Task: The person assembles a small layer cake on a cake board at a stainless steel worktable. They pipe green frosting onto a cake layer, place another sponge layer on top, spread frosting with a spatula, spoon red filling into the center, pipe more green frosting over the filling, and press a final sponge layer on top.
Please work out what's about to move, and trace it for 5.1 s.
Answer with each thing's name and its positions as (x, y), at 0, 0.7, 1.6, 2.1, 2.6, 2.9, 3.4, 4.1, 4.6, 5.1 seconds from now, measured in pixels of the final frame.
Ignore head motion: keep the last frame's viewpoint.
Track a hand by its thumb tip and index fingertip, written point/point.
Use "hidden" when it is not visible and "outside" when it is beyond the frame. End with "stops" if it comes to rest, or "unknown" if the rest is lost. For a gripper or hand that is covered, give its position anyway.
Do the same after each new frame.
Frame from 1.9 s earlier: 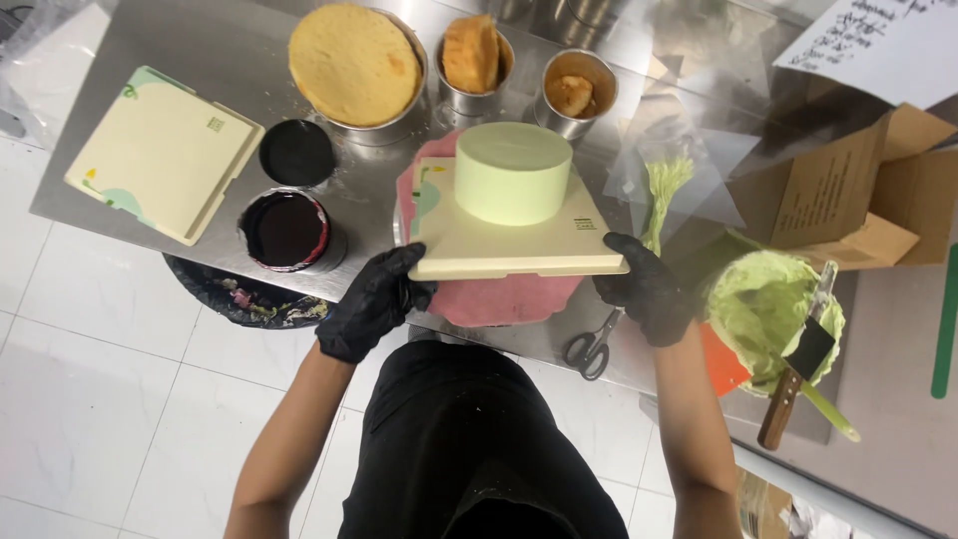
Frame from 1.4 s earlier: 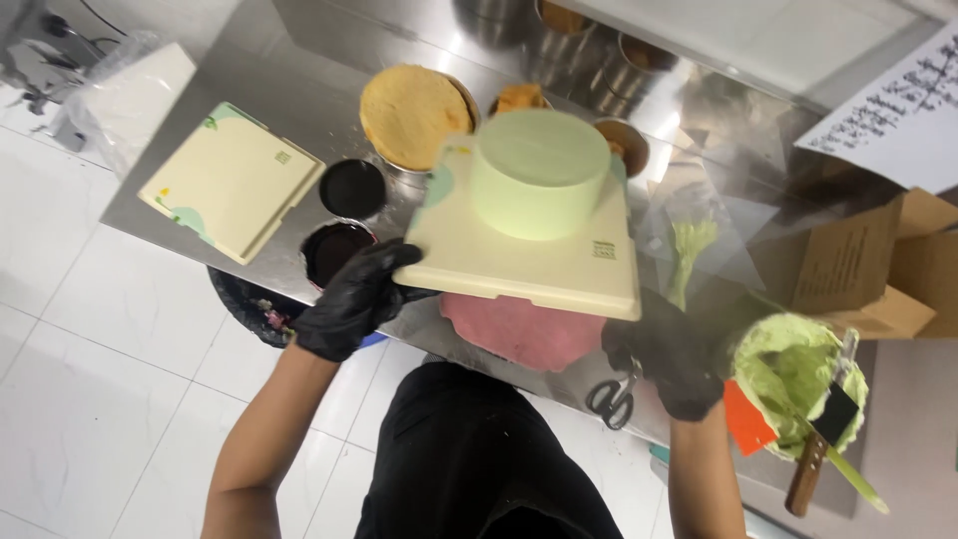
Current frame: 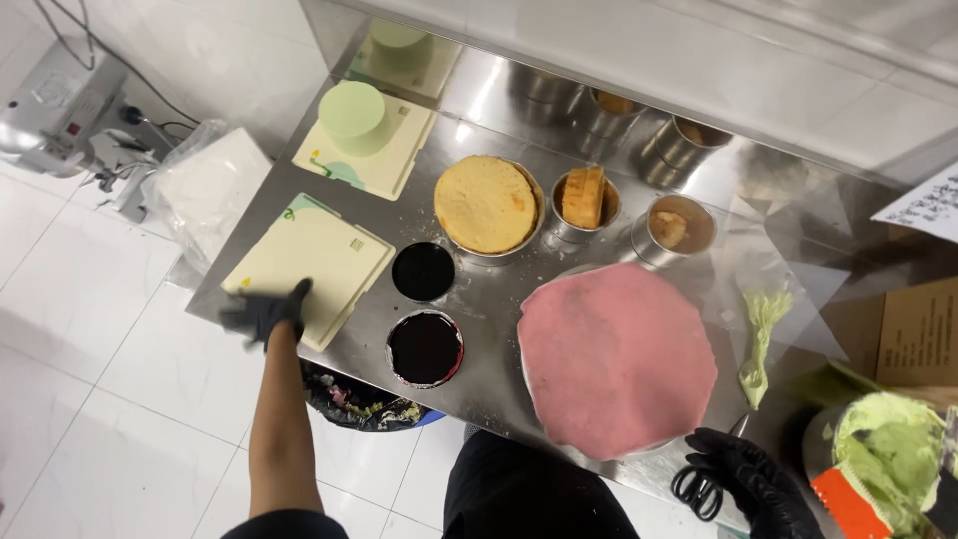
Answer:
square cream cake board: (308, 269) (276, 278) (593, 355) (554, 348) (544, 363) (529, 361) (563, 373) (587, 339) stops
small piece of clear tape: hidden hidden hidden hidden hidden hidden hidden (677, 454) (624, 425) (608, 360)
left hand: (311, 274)/(247, 278) (256, 318)/(254, 322) (556, 378)/(548, 378) (566, 412)/(531, 370) (587, 441)/(536, 415) (583, 447)/(531, 421) (723, 466)/(683, 424) (648, 469)/(659, 456) (599, 453)/(622, 429) (595, 379)/(601, 368)

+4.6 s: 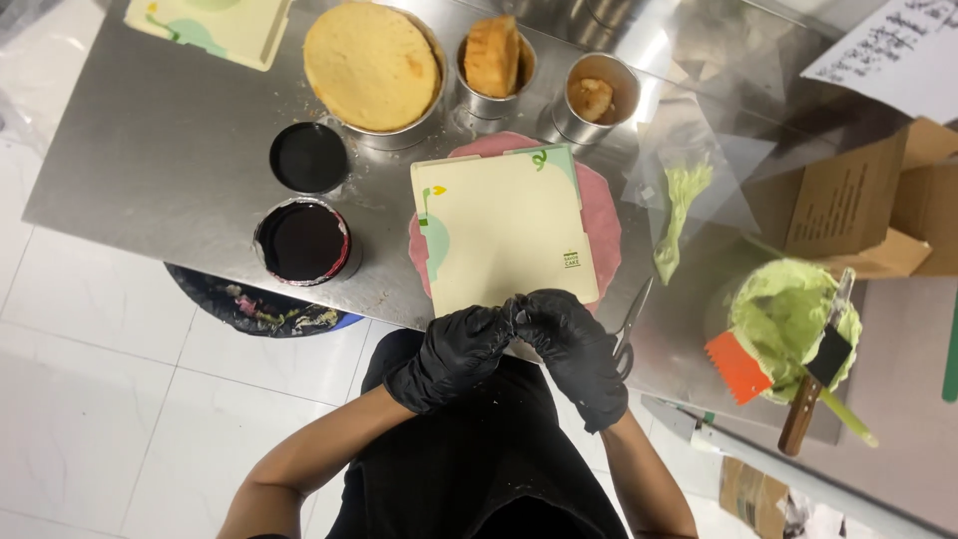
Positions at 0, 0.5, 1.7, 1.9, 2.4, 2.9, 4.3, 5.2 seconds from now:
square cream cake board: (503, 231) (503, 231) (500, 205) (510, 202) (520, 216) (522, 224) (530, 213) (530, 213)
piping bag of green frosting: (678, 210) (678, 210) (761, 117) (695, 107) (626, 112) (495, 115) (530, 123) (657, 91)
small piece of clear tape: (513, 311) (508, 247) (526, 211) (529, 205) (529, 205) hidden hidden hidden
left hand: (492, 342)/(513, 316) (496, 269)/(503, 257) (505, 214)/(503, 205) (491, 232)/(486, 206) (504, 281)/(455, 236) (496, 278)/(456, 221) outside/(498, 4) (538, 166)/(515, 116)
right hand: (522, 333)/(525, 308) (581, 295)/(577, 290) (727, 148)/(704, 138) (648, 144)/(630, 157) (585, 147)/(560, 175) (489, 170)/(496, 192) (527, 99)/(534, 149) (588, 132)/(587, 168)

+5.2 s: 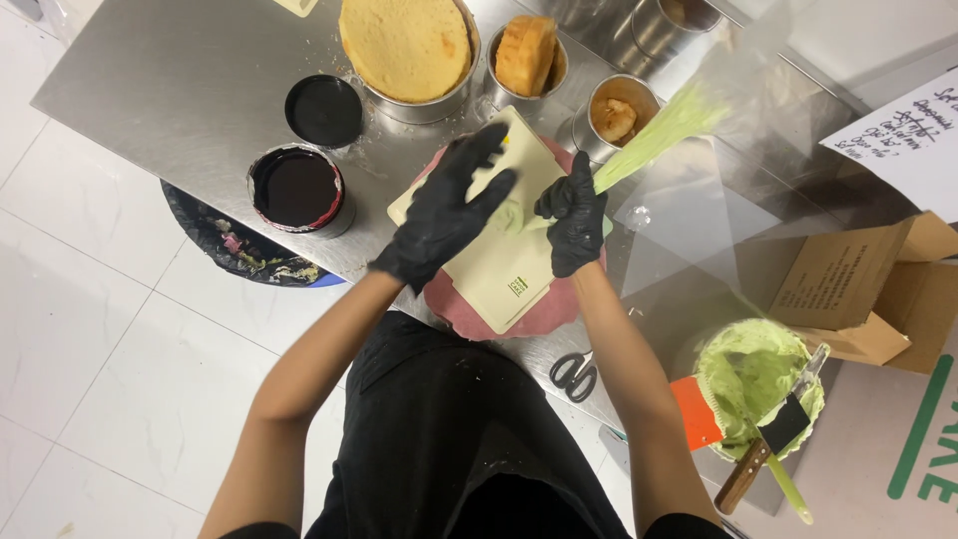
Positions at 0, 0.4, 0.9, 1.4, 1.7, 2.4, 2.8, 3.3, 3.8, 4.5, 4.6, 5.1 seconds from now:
turntable with pink cloth: (504, 237) (508, 238) (506, 243) (511, 247) (516, 245) (528, 247) (511, 245) (499, 239) (490, 235) (496, 235) (495, 235) (488, 238)
piping bag of green frosting: (651, 138) (632, 102) (514, 94) (626, 109) (661, 164) (708, 165) (720, 250) (652, 259) (679, 250) (685, 239) (682, 238) (678, 244)
left hand: (512, 185)/(502, 128) (422, 284)/(433, 271) (429, 298)/(441, 288) (422, 308)/(434, 297) (437, 310)/(445, 303) (450, 314)/(461, 307) (439, 315)/(452, 307) (430, 304)/(440, 306) (424, 302)/(433, 304) (453, 322)/(464, 325) (456, 326)/(467, 329) (464, 331)/(474, 334)
right hand: (583, 161)/(574, 197) (569, 133)/(554, 162) (480, 148)/(488, 177) (517, 183)/(526, 183) (561, 189)/(536, 200) (611, 192)/(586, 191) (673, 276)/(690, 283) (626, 304)/(633, 307) (622, 279)/(633, 294) (653, 276)/(636, 275) (647, 276)/(637, 278) (649, 286)/(650, 289)

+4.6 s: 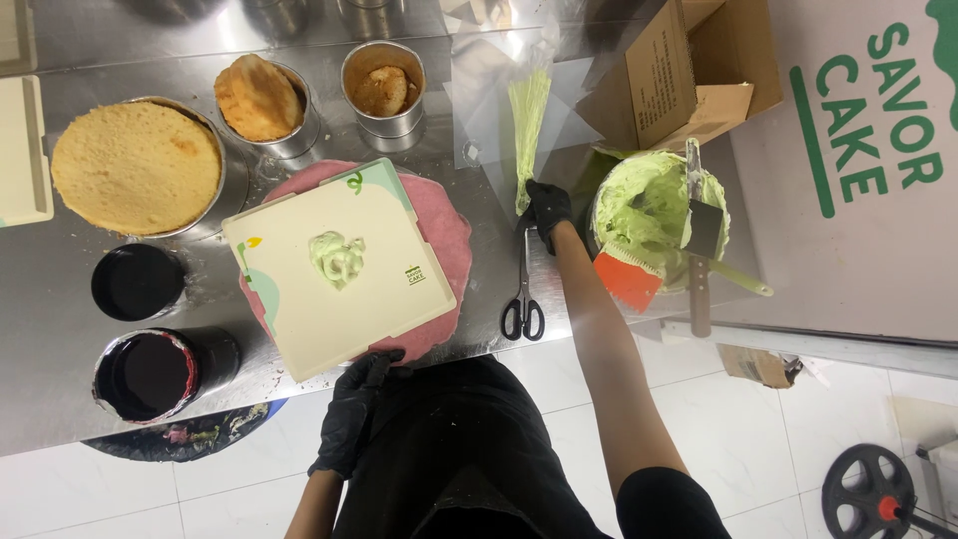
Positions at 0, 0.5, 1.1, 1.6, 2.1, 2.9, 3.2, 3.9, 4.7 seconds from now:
square cream cake board: (340, 268) (340, 268) (340, 268) (340, 268) (340, 268) (348, 257) (346, 257) (367, 250) (380, 260)
turntable with pink cloth: (358, 265) (356, 271) (357, 280) (352, 278) (349, 275) (379, 256) stops
wooden-handled metal spatula: (698, 237) (698, 237) (698, 237) (698, 237) (703, 259) (428, 253) (435, 279) (435, 292) (436, 275)
black plastic scraper: (704, 228) (704, 228) (700, 237) (727, 250) stops
left hand: (385, 365)/(399, 358) (397, 363)/(410, 356) (396, 372)/(410, 366) (388, 370)/(403, 363) (367, 369)/(375, 366) (327, 349)/(332, 337) (312, 348)/(315, 329) (375, 340)/(348, 334) (337, 340)/(268, 350)
right hand: (527, 181)/(522, 188) (534, 189)/(539, 190) (702, 233)/(723, 246) (751, 269)/(742, 259) (696, 300)/(703, 265) (498, 311)/(488, 283) (506, 331)/(490, 294) (512, 327)/(492, 299) (515, 319)/(500, 286)

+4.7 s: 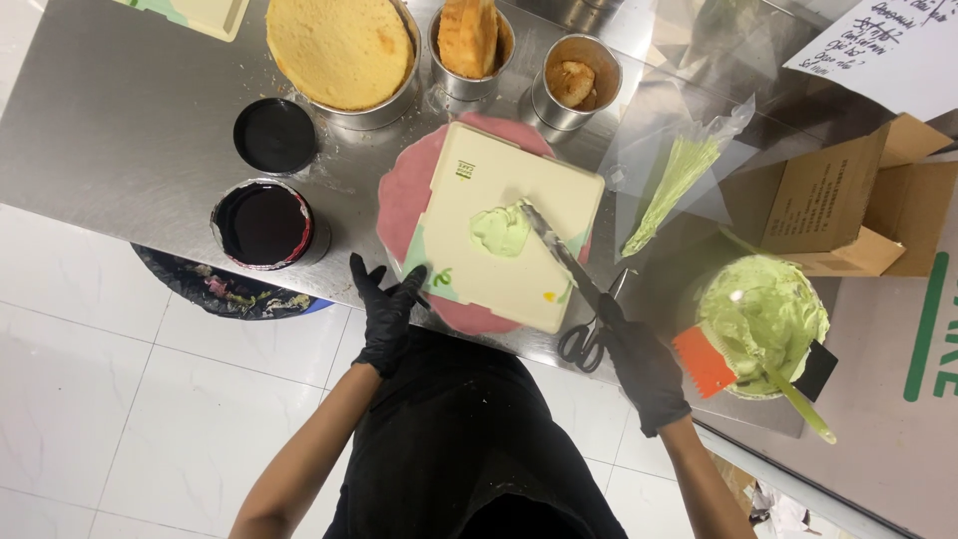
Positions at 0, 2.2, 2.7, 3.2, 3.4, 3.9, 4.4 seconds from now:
square cream cake board: (504, 226) (475, 225) (484, 229) stops
wooden-handled metal spatula: (569, 262) (542, 285) (663, 317) (672, 317) (655, 313) (625, 307) (627, 304)
small round sponge layer: (465, 34) (465, 34) (479, 18) (477, 23) (507, 17) (494, 208) (484, 209)
left hand: (426, 278)/(357, 257) (403, 228)/(342, 188) (498, 44)/(468, 1) (481, 26)/(466, 8) (497, 26)/outside (480, 200)/(495, 168) (481, 241)/(505, 199)
right hand: (607, 336)/(609, 300) (597, 354)/(587, 338) (609, 409)/(612, 379) (608, 408)/(607, 382) (596, 402)/(600, 375) (590, 386)/(578, 367) (593, 388)/(580, 366)

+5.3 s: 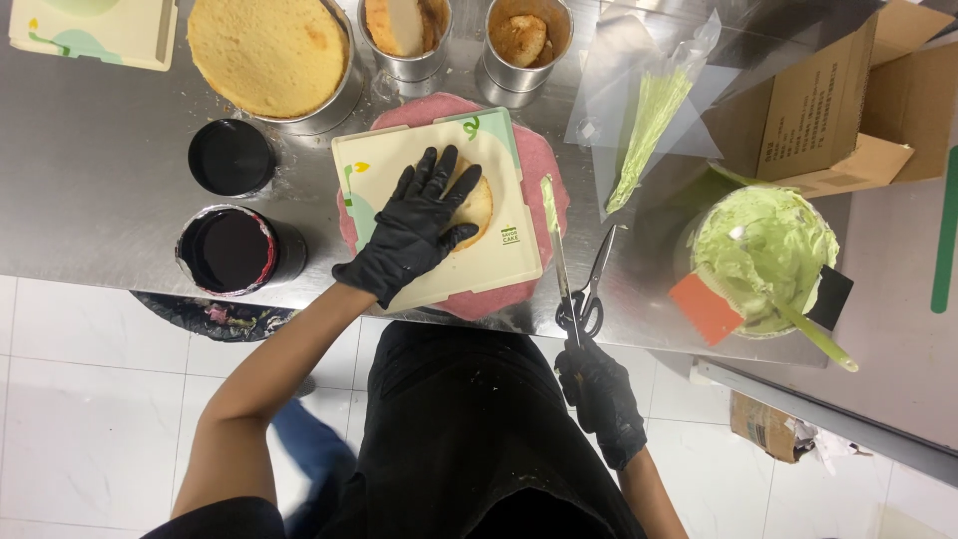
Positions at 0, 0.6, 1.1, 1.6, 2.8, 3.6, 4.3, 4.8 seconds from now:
square cream cake board: (437, 210) (437, 210) (436, 198) (434, 197) (438, 195) (468, 201) (438, 185) (438, 185)
piping bag of green frosting: (653, 124) (653, 124) (653, 124) (653, 124) (653, 124) (653, 124) (661, 91) (637, 363)
wooden-handled metal spatula: (561, 266) (547, 294) (506, 237) (479, 246) (456, 228) (830, 262) (788, 286) (788, 286)
small round sponge layer: (446, 204) (443, 203) (443, 183) stops
left hand: (470, 229)/(471, 169) (445, 210)/(436, 147) (380, 254)/(365, 237) (388, 259)/(384, 242) (382, 252)/(381, 236) (357, 239)/(353, 227) (427, 332)/(427, 300) (619, 314)/(653, 269)
right hand: (576, 345)/(559, 343) (562, 343)/(552, 326) (555, 314)/(551, 280) (532, 318)/(520, 282) (510, 309)/(509, 271) (808, 309)/(809, 304) (639, 116)/(668, 105) (719, 374)/(710, 335)

